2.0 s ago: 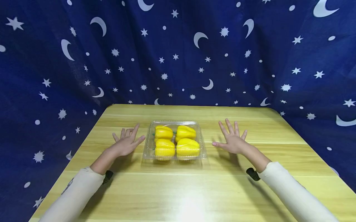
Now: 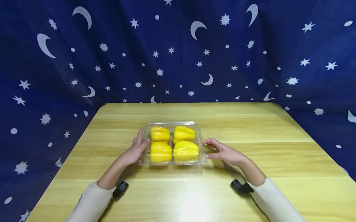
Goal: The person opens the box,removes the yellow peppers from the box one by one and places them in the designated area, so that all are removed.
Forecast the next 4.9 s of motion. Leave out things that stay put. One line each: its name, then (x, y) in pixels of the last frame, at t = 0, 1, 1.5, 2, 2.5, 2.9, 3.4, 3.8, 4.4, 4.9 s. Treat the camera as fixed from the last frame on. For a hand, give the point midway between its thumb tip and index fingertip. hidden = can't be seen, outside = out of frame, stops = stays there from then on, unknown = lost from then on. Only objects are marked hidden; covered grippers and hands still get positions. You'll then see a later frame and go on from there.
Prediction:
right hand: (208, 151) (204, 153) (204, 155) (205, 156) (206, 158) (206, 158) (206, 156) (205, 147) (204, 142) (203, 144)

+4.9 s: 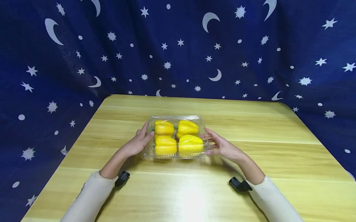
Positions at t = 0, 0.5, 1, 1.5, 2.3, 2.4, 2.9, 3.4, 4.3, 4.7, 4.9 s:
left hand: (153, 126) (148, 127) (146, 140) (146, 146) (150, 146) (150, 147) (151, 149) (149, 156) (148, 151) (150, 144) (151, 140)

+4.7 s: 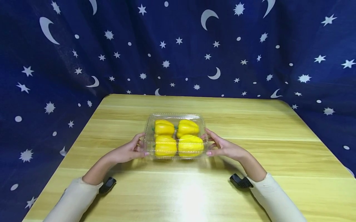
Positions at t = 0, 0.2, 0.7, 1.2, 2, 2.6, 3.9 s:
clear plastic clamshell box: (176, 136) (176, 137) (176, 137) (176, 137) (176, 137) (176, 134) (178, 125)
left hand: (150, 143) (150, 139) (150, 134) (150, 135) stops
right hand: (209, 142) (210, 142) (210, 141) (213, 137) (219, 137) (216, 125) (209, 104)

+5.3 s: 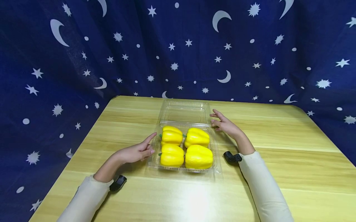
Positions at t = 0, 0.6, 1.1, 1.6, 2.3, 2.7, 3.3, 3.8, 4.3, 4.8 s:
yellow bell pepper: (197, 138) (197, 138) (197, 138) (197, 138) (197, 138) (197, 138) (199, 133) (205, 128) (216, 123) (223, 122)
right hand: (217, 114) (220, 115) (210, 118) (201, 130) (205, 136) (204, 137) (207, 131) (213, 127) (224, 123) (231, 121)

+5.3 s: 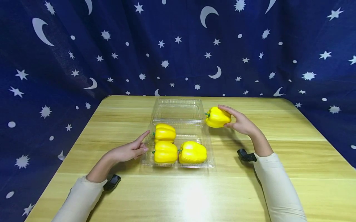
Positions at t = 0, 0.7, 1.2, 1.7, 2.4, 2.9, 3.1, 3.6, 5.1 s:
right hand: (226, 117) (229, 119) (228, 121) (229, 121) (229, 120) (230, 119) (229, 119) (234, 119) (201, 147)

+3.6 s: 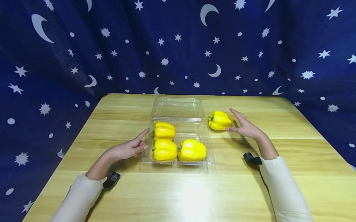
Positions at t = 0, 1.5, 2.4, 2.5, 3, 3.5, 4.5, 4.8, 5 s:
yellow bell pepper: (192, 150) (192, 150) (192, 150) (192, 150) (193, 148) (196, 143) (204, 136) (206, 133) (210, 131)
right hand: (234, 118) (201, 145) (197, 146) (198, 146) (198, 144) (202, 141) (211, 134) (215, 132) (218, 129)

